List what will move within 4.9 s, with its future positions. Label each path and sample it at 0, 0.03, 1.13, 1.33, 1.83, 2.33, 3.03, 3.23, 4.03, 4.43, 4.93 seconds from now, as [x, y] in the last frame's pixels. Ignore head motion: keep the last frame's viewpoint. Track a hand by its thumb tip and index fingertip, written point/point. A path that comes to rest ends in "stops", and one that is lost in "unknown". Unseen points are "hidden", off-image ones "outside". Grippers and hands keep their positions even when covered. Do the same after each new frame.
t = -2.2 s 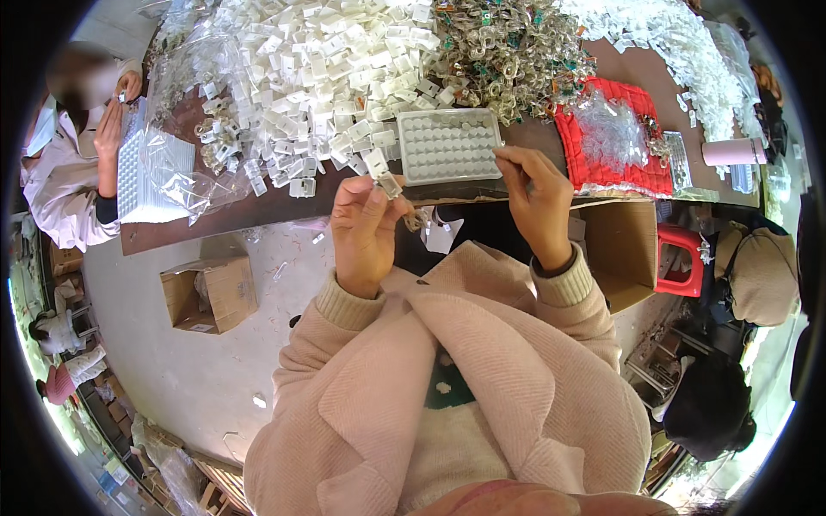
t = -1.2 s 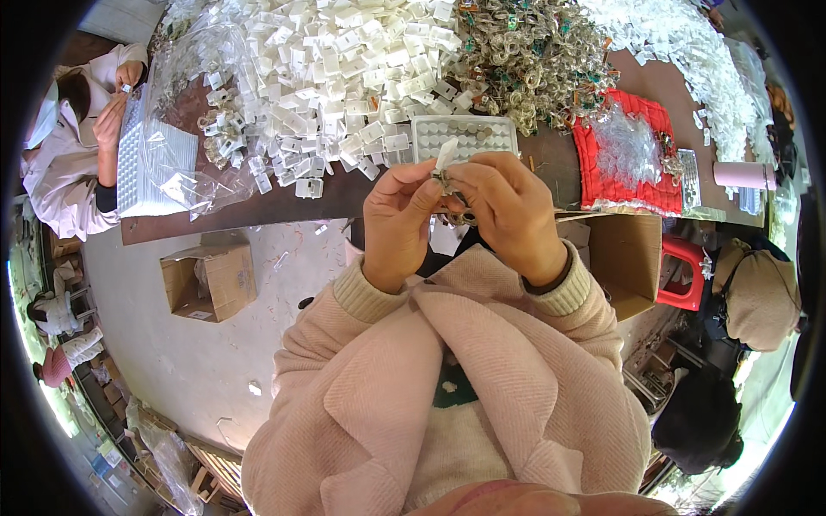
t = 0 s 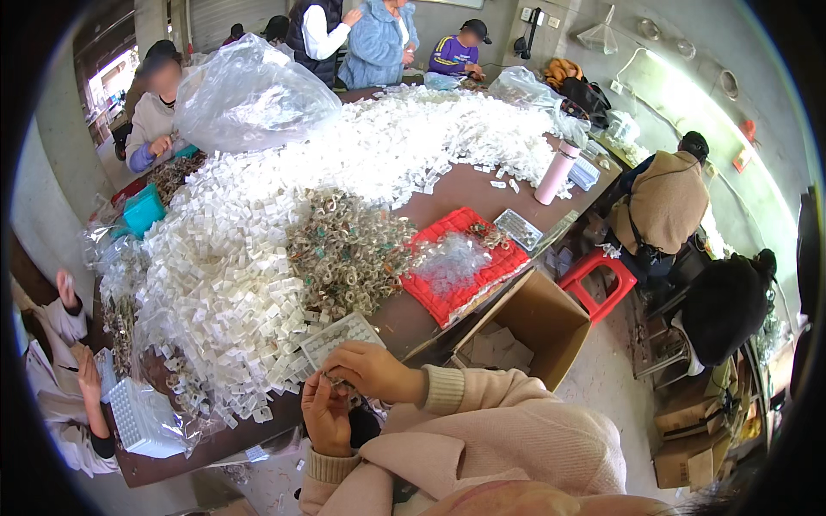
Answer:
white plastic case with LED rings: [338, 384] [338, 385] [327, 369] [327, 369] [322, 372] [330, 383] [324, 388] [341, 390] [341, 386] [346, 383] [349, 385]
left hand: [321, 379]/[322, 369] [321, 380]/[322, 370] [320, 381]/[317, 369] [323, 382]/[320, 372] [316, 385]/[319, 374] [317, 386]/[323, 375] [313, 392]/[322, 376] [324, 390]/[330, 383] [330, 385]/[334, 378] stops
right hand: [335, 378]/[328, 368] [335, 379]/[328, 369] [350, 353]/[344, 347] [340, 369]/[331, 362] [342, 384]/[329, 372] [339, 386]/[330, 374] [349, 397]/[329, 384] [382, 368]/[370, 356] [448, 303]/[448, 299] [447, 300]/[449, 296] [440, 295]/[438, 291]

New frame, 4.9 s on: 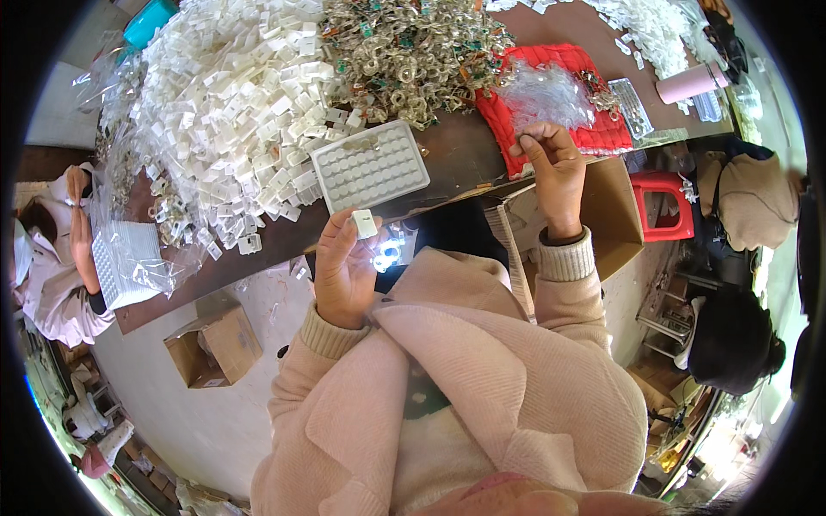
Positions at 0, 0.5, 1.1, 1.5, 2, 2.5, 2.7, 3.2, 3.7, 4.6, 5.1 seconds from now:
white plastic case with LED rings: [365, 224] [374, 229] [370, 236] [367, 235] [335, 242] [339, 263] [339, 246] hidden hidden hidden hidden
green circuit board with LED rings: hidden hidden hidden hidden hidden [419, 12] [367, 91] [340, 130] [412, 121] [454, 115] [454, 125]
left hand: [344, 225]/[354, 208] [356, 229]/[362, 212] [359, 238]/[357, 218] [362, 239]/[357, 223] [324, 221]/[337, 210] [326, 218]/[336, 208] [334, 191]/[333, 173] [341, 162]/[340, 148] [409, 141]/[404, 124] [442, 121]/[436, 110] [439, 124]/[428, 110]
right hand: [524, 137]/[524, 132] [418, 213]/[388, 204] [394, 229]/[382, 217] [384, 231]/[378, 222] [379, 111]/[368, 106] [414, 17]/[410, 6] [366, 81]/[363, 67] [335, 106]/[333, 95] [414, 89]/[412, 83] [471, 107]/[469, 86] [471, 126]/[462, 109]

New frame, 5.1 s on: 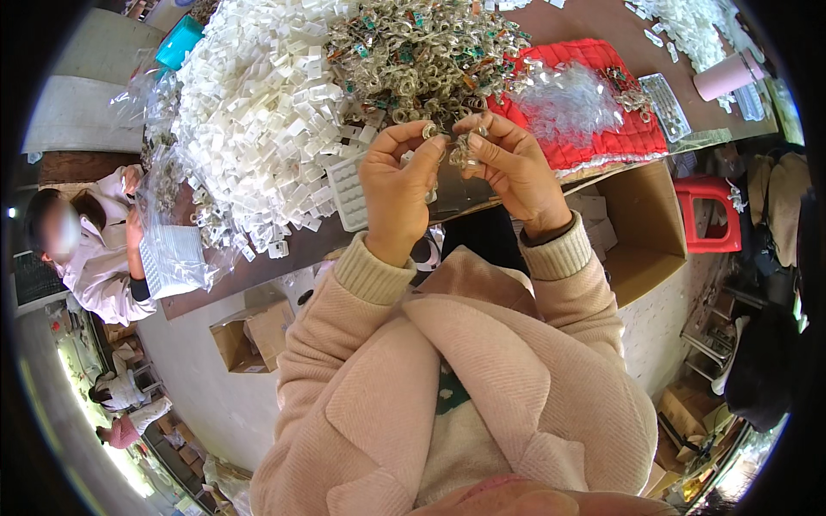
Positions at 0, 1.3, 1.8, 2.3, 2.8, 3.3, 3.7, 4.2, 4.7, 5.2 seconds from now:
green circuit board with LED rings: [454, 139] [427, 179] [403, 242] [397, 249] [375, 231] [362, 234] [354, 228] [358, 220] [351, 237] [346, 243]
white hinged plastic case: hidden hidden hidden hidden hidden hidden [335, 222] [363, 223] [332, 229] [325, 233]
left hand: [438, 140]/[427, 125] [423, 198]/[417, 176] [395, 249]/[397, 229] [391, 258]/[389, 237] [369, 243]/[367, 229] [299, 218]/[290, 208] [338, 226]/[330, 226] [359, 239]/[357, 214] [348, 250]/[330, 239] [349, 252]/[327, 247]
right hand: [470, 139]/[463, 122] [445, 192]/[435, 177] [425, 239]/[408, 234] [412, 247]/[404, 239] [390, 241]/[382, 218] [378, 235]/[366, 228] [363, 230]/[357, 218] [370, 226]/[365, 213] [366, 240]/[355, 230] [359, 251]/[345, 240]

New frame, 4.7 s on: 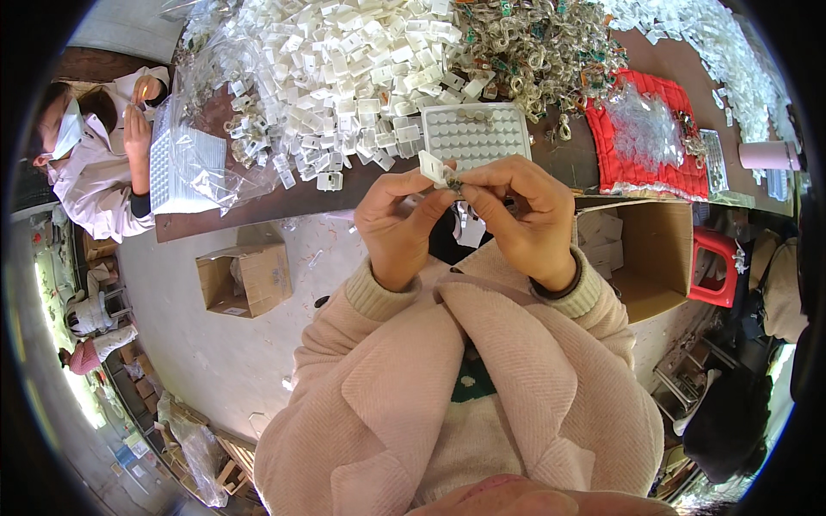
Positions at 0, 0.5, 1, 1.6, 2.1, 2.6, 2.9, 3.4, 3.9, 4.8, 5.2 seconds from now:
green circuit board with LED rings: [456, 184] [450, 190] [448, 192] [278, 275] [294, 258] [347, 240] [385, 228] [453, 206] [444, 186] [440, 158] [443, 163]
white hinged plastic case: [436, 170] [427, 171] [414, 203] [263, 272] [279, 255] [324, 230] [356, 213] [437, 175] [435, 169] [432, 140] [437, 142]
left hand: [444, 198]/[428, 180] [443, 201]/[422, 189] [442, 205]/[430, 195] [289, 297]/[269, 293] [300, 277]/[285, 272] [320, 246]/[305, 250] [378, 235]/[354, 229] [439, 209]/[421, 194] [426, 187]/[430, 177] [424, 161]/[424, 145] [430, 169]/[430, 151]
right hand: [473, 192]/[468, 178] [466, 202]/[458, 186] [467, 202]/[458, 190] [297, 266]/[288, 264] [316, 254]/[302, 246] [329, 253]/[314, 233] [403, 237]/[395, 221] [463, 222]/[467, 200] [505, 138]/[505, 124] [487, 132]/[485, 117] [467, 176]/[454, 156]

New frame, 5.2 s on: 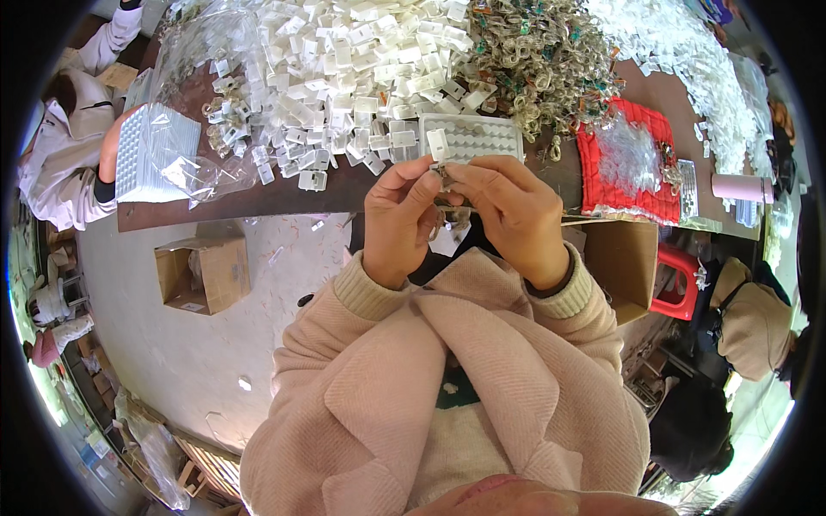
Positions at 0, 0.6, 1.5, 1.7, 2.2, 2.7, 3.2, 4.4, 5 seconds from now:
green circuit board with LED rings: [443, 174] [447, 181] [444, 185] [439, 188] [449, 202] [441, 222] [438, 228] [467, 239] [475, 243]
white hinged plastic case: [439, 152] [445, 158] [440, 160] [436, 160] [453, 181] [436, 193] [433, 195] [464, 210] [468, 212]
left hand: [427, 179]/[428, 160] [428, 182]/[438, 169] [425, 182]/[429, 169] [423, 183]/[429, 172] [431, 197]/[439, 186] [419, 181]/[434, 174] [417, 190]/[434, 186] [453, 201]/[462, 193] [449, 207]/[450, 194]
right hand: [466, 191]/[459, 170] [459, 191]/[459, 171] [461, 179]/[455, 166] [457, 192]/[451, 171] [456, 174]/[454, 159] [450, 208]/[446, 193] [453, 218]/[449, 201] [603, 189]/[603, 179] [487, 205]/[490, 193]

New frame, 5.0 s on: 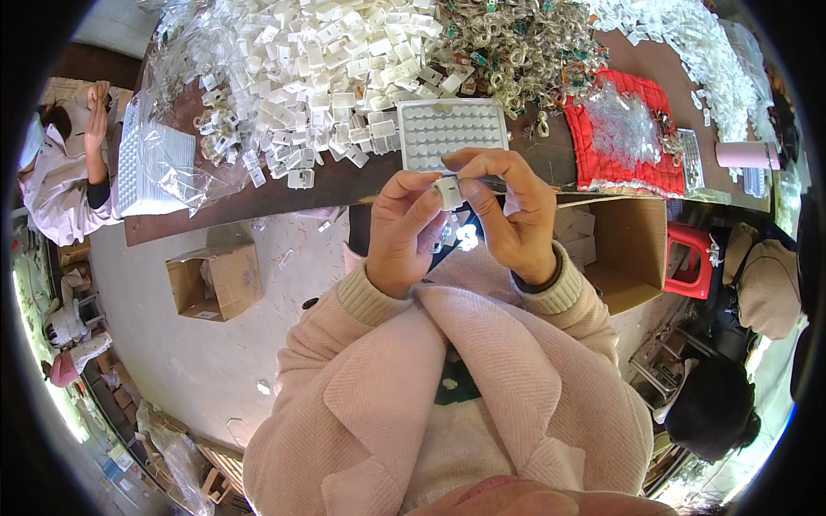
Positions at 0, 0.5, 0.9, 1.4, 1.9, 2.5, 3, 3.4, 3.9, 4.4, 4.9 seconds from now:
green circuit board with LED rings: [458, 224] [453, 225] [449, 233] [443, 241] hidden hidden hidden hidden hidden hidden hidden
white hinged plastic case: [448, 193] [443, 197] [428, 193] [434, 208] hidden hidden hidden hidden hidden hidden hidden
green circuit board with LED rings: [542, 125] [542, 125] [542, 125] [568, 112] [467, 181] [443, 183] [427, 190] [432, 194] [413, 198] [422, 188] [413, 185]
white hinged plastic case: [301, 179] [301, 179] [301, 179] [301, 179] [301, 179] [301, 179] [301, 179] [304, 179] [307, 179] [297, 166] [377, 161]
left hand: [429, 191]/[430, 178] [425, 199]/[428, 186] [411, 186]/[424, 173] [432, 194]/[435, 187] [459, 187]/[456, 173] [419, 188]/[422, 181] [383, 179]/[386, 173] [276, 138]/[259, 129] [313, 182]/[301, 168] [302, 173]/[288, 160] [386, 188]/[368, 167]
right hand: [467, 184]/[467, 172] [461, 187]/[457, 180] [508, 159]/[503, 145] [566, 122]/[570, 107] [469, 185]/[469, 164] [466, 195]/[460, 161] [448, 197]/[440, 185] [447, 200]/[444, 190] [433, 204]/[427, 195] [439, 195]/[435, 185] [431, 187]/[429, 173]

